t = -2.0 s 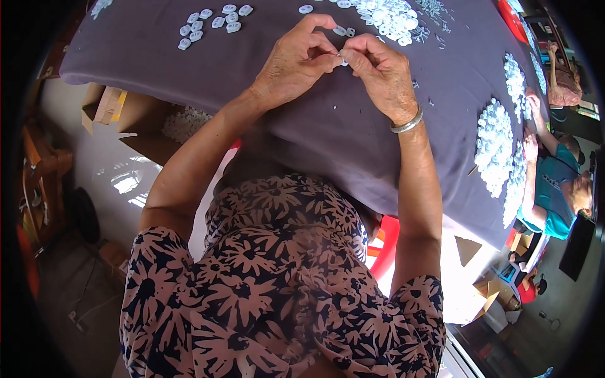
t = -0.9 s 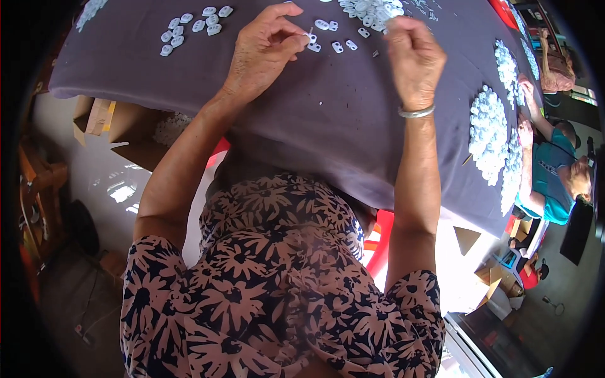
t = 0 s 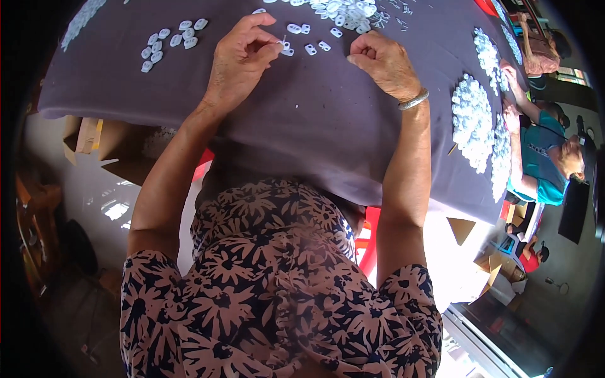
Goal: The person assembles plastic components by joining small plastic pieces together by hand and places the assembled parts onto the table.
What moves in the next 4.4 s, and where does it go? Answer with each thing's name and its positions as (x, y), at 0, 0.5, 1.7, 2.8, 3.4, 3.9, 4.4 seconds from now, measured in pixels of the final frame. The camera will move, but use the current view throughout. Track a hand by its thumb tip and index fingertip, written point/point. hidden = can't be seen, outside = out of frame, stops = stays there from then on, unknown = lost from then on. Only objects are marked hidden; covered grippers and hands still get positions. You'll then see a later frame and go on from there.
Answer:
white oval plastic cover: (294, 28) (294, 28) (294, 28) (294, 28) (294, 28) (301, 33) (309, 38)
left hand: (280, 47)/(279, 32) (279, 47)/(277, 27) (280, 48)/(279, 41) (284, 47)/(280, 25) (277, 42)/(270, 19) stops
right hand: (352, 56)/(355, 52) (363, 46)/(361, 41) (367, 55)/(369, 53) (382, 30)/(386, 27) (312, 25)/(310, 19) (301, 32)/(300, 25) (318, 42)/(310, 32)

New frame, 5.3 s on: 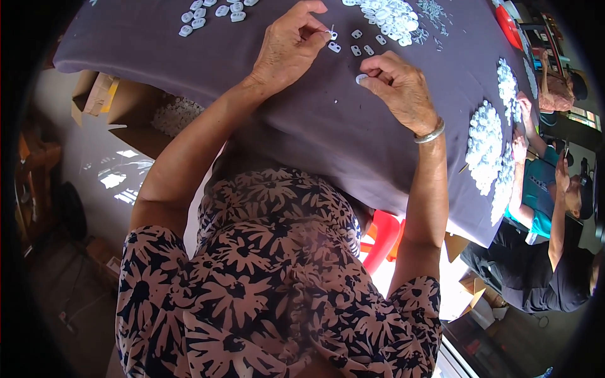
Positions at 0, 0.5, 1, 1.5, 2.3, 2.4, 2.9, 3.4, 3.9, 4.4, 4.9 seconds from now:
small white two-hole plastic plate: (333, 36) (345, 55) (346, 59) stops
white oval plastic cover: (362, 79) (367, 47) (356, 47) stops
left hand: (329, 33)/(327, 30) (340, 51)/(344, 24) (340, 56)/(348, 29) (339, 56)/(350, 30) (340, 57)/(350, 32) (340, 57)/(350, 33) (340, 55)/(351, 31) (341, 56)/(353, 27) (341, 56)/(353, 27) unknown
right hand: (366, 81)/(367, 73) (368, 45)/(368, 43) (358, 41)/(354, 35) (356, 43)/(352, 39) stops

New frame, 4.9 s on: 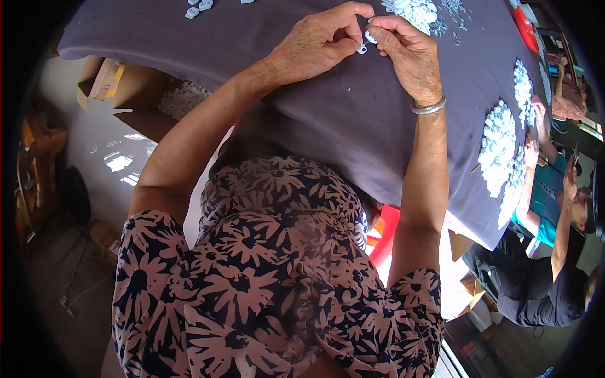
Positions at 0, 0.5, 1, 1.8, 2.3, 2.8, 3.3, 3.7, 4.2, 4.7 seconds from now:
small white two-hole plastic plate: (362, 49) (361, 46) (361, 46) (361, 45) (360, 43) (351, 26) (353, 25) (354, 24) (365, 36) (361, 37)
white oval plastic cover: (371, 37) (371, 35) (370, 35) (370, 36) (371, 34) (377, 63) stops
left hand: (359, 42)/(374, 13) (353, 40)/(361, 31) (354, 39)/(364, 26) (355, 38)/(368, 17) (356, 36)/(373, 10) (346, 23)/outside unknown
right hand: (371, 30)/(367, 24) (374, 28)/(370, 22) (373, 27)/(369, 21) (372, 28)/(368, 24) (374, 27)/(369, 22) (376, 53)/(375, 49) (364, 38)/(364, 30) (397, 20)/(389, 16) (373, 24)/(368, 21) (366, 25)/(361, 25)

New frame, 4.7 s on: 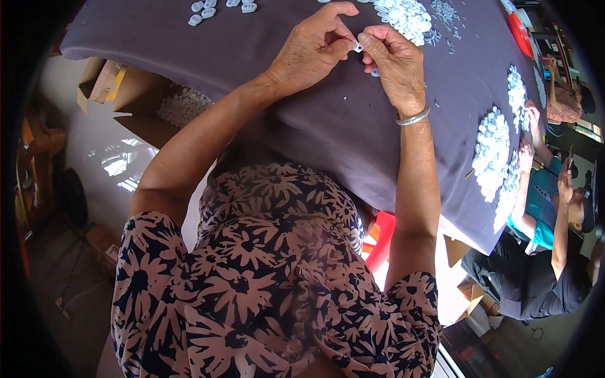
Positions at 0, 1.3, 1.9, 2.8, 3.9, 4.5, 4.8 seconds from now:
white oval plastic cover: (375, 73) (376, 73) (370, 35) (359, 42) stops
left hand: (352, 41)/(358, 19) (352, 36)/(349, 37) (355, 41)/(360, 29) (352, 40)/(351, 19) (350, 49)/(355, 26) (351, 48)/(352, 16) (354, 42)/(363, 7)
right hand: (362, 35)/(358, 35) (375, 74)/(377, 66) (374, 31)/(372, 26) (362, 39)/(360, 35) (353, 57)/(361, 39) (368, 44)/(362, 35) (368, 44)/(363, 34)

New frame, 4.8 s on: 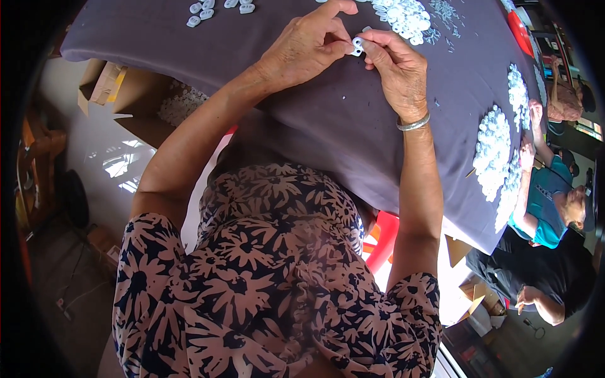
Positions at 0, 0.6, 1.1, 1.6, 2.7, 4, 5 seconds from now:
white oval plastic cover: (358, 44) (361, 46) (358, 44) (357, 41) (363, 37) (363, 32) (356, 59)
left hand: (352, 42)/(361, 6) (351, 41)/(360, 3) (340, 40)/(336, 3) (334, 39)/(323, 6) (355, 34)/(349, 9) (351, 32)/(362, 26) (355, 55)/(369, 28)
right hand: (367, 43)/(361, 34) (367, 44)/(362, 38) (361, 44)/(357, 39) (353, 52)/(356, 37) (356, 44)/(360, 33) (359, 38)/(359, 38) (339, 67)/(362, 61)

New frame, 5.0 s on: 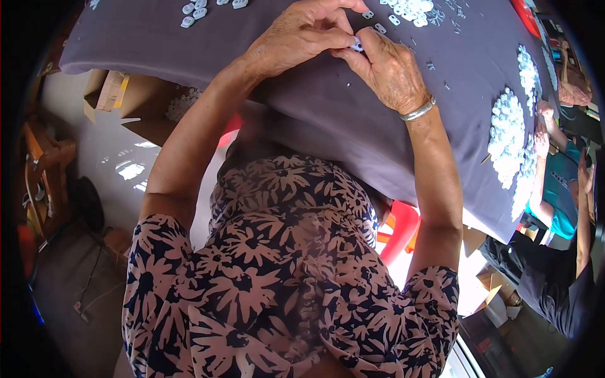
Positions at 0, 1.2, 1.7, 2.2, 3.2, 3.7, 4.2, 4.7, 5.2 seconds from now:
white oval plastic cover: (356, 44) (278, 1) hidden hidden outside stops
small white two-hole plastic plate: (380, 28) (380, 28) (380, 28) (380, 28) (382, 29) (366, 32) (358, 31) (360, 37) (347, 24)
left hand: (355, 41)/(367, 12) outside outside outside (318, 4)/outside (359, 35)/(364, 9) (355, 32)/(351, 6) (354, 33)/(357, 9) (343, 22)/(338, 1)
right hand: (341, 54)/(364, 46) (514, 72)/(437, 60) (531, 131)/(478, 114) (485, 31)/(471, 47) (385, 31)/(385, 23) (371, 28)/(379, 6) (365, 34)/(363, 32) (365, 38)/(361, 37) (427, 30)/(430, 29)

